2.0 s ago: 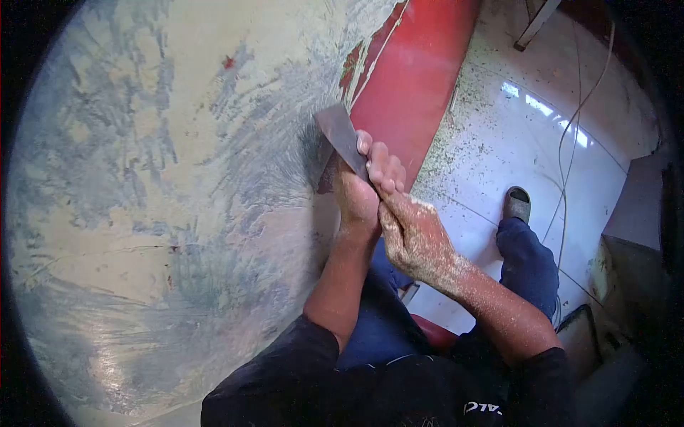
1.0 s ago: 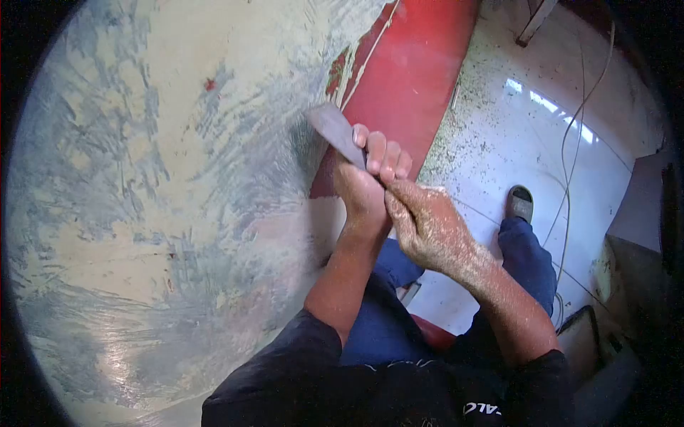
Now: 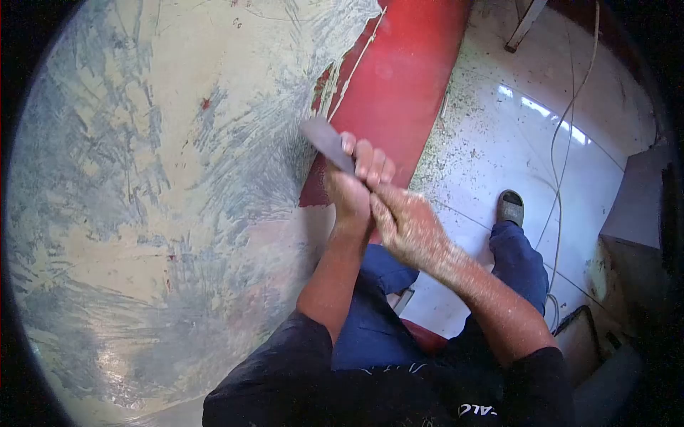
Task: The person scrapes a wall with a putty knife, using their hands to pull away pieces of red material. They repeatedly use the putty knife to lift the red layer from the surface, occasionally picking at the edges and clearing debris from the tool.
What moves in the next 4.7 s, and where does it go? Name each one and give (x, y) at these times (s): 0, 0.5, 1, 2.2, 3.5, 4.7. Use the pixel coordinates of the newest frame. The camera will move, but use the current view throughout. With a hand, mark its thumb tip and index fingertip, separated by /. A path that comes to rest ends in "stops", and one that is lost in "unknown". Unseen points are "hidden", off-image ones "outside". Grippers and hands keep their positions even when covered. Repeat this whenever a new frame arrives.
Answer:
putty knife with yellow-green handle: (351, 169) (329, 159) (333, 155) (331, 150) (329, 187) (348, 188)
left hand: (333, 136)/(348, 147) (317, 132)/(326, 144) (315, 123)/(326, 136) (327, 133)/(334, 144) (311, 154)/(324, 166) (330, 153)/(338, 159)
right hand: (377, 200)/(371, 187) (353, 195)/(346, 180) (363, 188)/(359, 173) (353, 187)/(347, 171) (347, 231)/(343, 204) (376, 221)/(363, 202)

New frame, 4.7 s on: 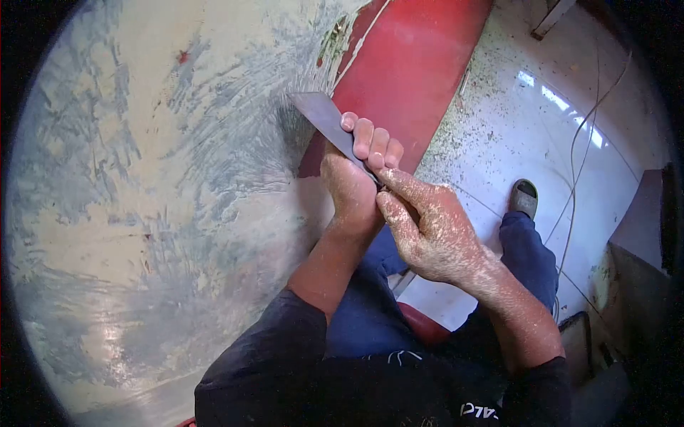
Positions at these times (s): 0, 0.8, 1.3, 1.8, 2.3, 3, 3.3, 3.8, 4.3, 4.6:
putty knife with yellow-green handle: (356, 159) (343, 157) (351, 158) (354, 155) (357, 145) (374, 107) (376, 94) (374, 90) (369, 89) (413, 109)
left hand: (337, 117)/(346, 124) (331, 115)/(340, 123) (335, 114)/(346, 123) (341, 111)/(346, 118) (338, 101)/(346, 110) (346, 69)/(357, 76) (353, 60)/(361, 69) (352, 52)/(361, 61) (351, 51)/(361, 56) (372, 66)/(408, 85)
right hand: (386, 202)/(373, 177) (370, 200)/(363, 177) (380, 195)/(370, 169) (389, 189)/(378, 168) (391, 178)/(376, 148) (406, 151)/(388, 116) (412, 135)/(396, 101) (405, 126)/(391, 105) (406, 118)/(387, 90) (425, 148)/(418, 115)

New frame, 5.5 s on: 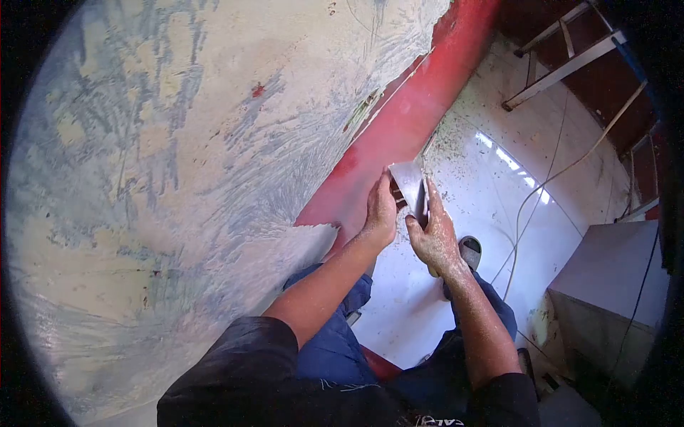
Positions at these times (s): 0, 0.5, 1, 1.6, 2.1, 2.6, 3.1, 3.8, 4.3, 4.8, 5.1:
putty knife with yellow-green handle: (420, 211) (389, 227) (506, 160) (393, 387) (382, 369) (401, 358) (403, 419) outside (396, 413) (386, 227) (357, 212)
left hand: (383, 169)/(403, 175) (375, 229)/(372, 228) (249, 353)/(257, 353) (360, 390)/(346, 371) (371, 343)/(365, 337) (383, 332)/(387, 329) (364, 400)/(387, 398) (377, 423)/(390, 421) (357, 398)/(362, 394) (371, 177)/(386, 184) (351, 172)/(364, 174)
right hand: (416, 217)/(432, 180) (384, 230)/(397, 197) (512, 134)/(504, 138) (390, 389)/(386, 381) (382, 371)/(385, 367) (397, 357)/(395, 356) (407, 411)/(397, 405) (408, 426)/(400, 419) (395, 407)/(419, 399) (388, 259)/(399, 211) (363, 258)/(368, 215)

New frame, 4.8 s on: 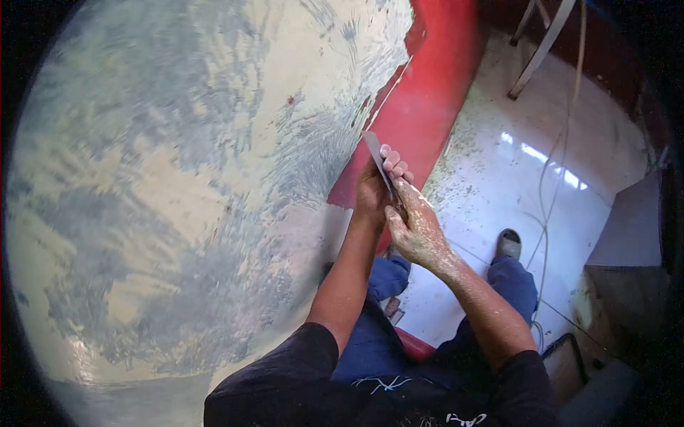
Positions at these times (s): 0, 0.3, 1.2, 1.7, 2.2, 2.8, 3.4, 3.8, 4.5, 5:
putty knife with yellow-green handle: (389, 185) (368, 180) (372, 184) (373, 188) (373, 186) (379, 175) (384, 169) (384, 158) (388, 157) (389, 150)
left hand: (372, 152)/(383, 154) (360, 152)/(369, 153) (359, 153)/(367, 160) (359, 156)/(364, 163) (360, 153)/(366, 160) (359, 141)/(367, 149) (364, 132)/(372, 142) (365, 125)/(375, 133) (368, 120)/(376, 128) (371, 117)/(378, 125)
right hand: (395, 210)/(396, 172) (378, 214)/(378, 182) (386, 212)/(378, 184) (388, 215)/(381, 192) (388, 213)/(380, 187) (395, 201)/(387, 175) (400, 192)/(391, 167) (405, 181)/(394, 157) (403, 177)/(394, 152) (405, 175)/(395, 150)

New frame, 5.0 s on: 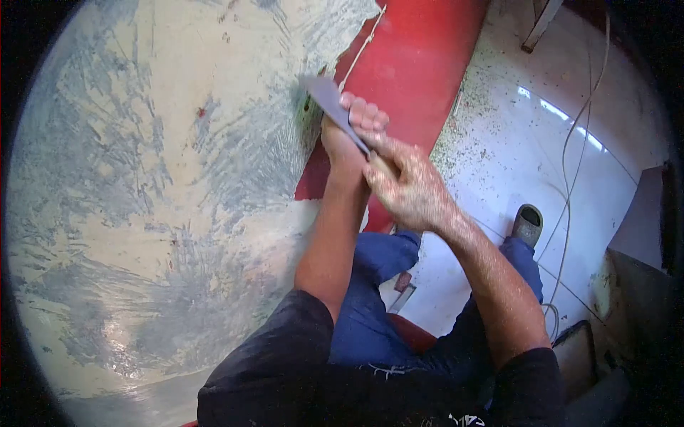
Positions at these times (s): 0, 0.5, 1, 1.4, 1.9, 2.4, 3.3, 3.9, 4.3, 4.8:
putty knife with yellow-green handle: (354, 136) (372, 147) (388, 154) (369, 175) (335, 168) (324, 161) (327, 152) (330, 144) (327, 145) (381, 162)
left hand: (329, 94)/(339, 103) (345, 116)/(360, 121) (346, 130)/(360, 139) (331, 131)/(376, 123) (311, 132)/(332, 144) (306, 138)/(326, 153) (301, 125)/(326, 144) (301, 114)/(324, 135) (295, 109)/(319, 133) (325, 101)/(360, 114)
right hand: (374, 169)/(362, 135) (394, 173)/(380, 135) (397, 170)/(401, 147) (369, 209)/(368, 163) (338, 219)/(337, 176) (337, 205)/(330, 174) (342, 187)/(338, 161) (347, 175)/(340, 157) (341, 173)/(337, 154) (391, 185)/(386, 153)

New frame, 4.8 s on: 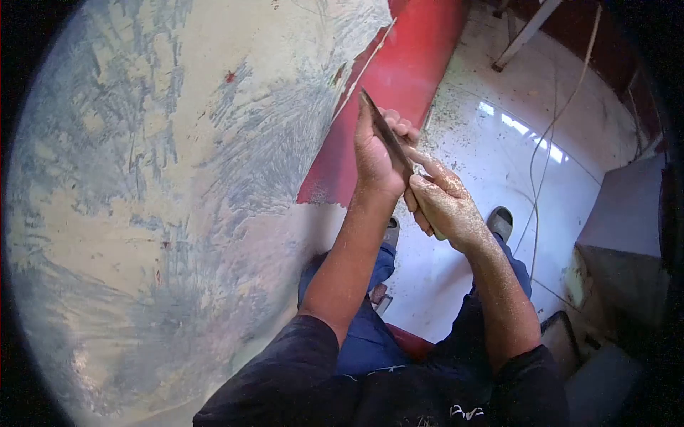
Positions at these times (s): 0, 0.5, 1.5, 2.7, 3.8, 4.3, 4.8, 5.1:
putty knife with yellow-green handle: (402, 160) (376, 170) (358, 130) (360, 115) (357, 126) (383, 129) (357, 126) (368, 122)
left hand: (348, 96)/(381, 113) (334, 112)/(361, 120) (336, 101)/(351, 124) (339, 85)/(352, 106) (337, 99)/(353, 121) (349, 97)/(371, 118) (332, 97)/(349, 118) (337, 89)/(357, 108)
right hand: (413, 182)/(402, 153) (385, 212)/(378, 171) (384, 163)/(365, 141) (390, 153)/(373, 137) (385, 172)/(368, 156) (407, 170)/(392, 149) (388, 171)/(369, 149) (394, 164)/(376, 147)

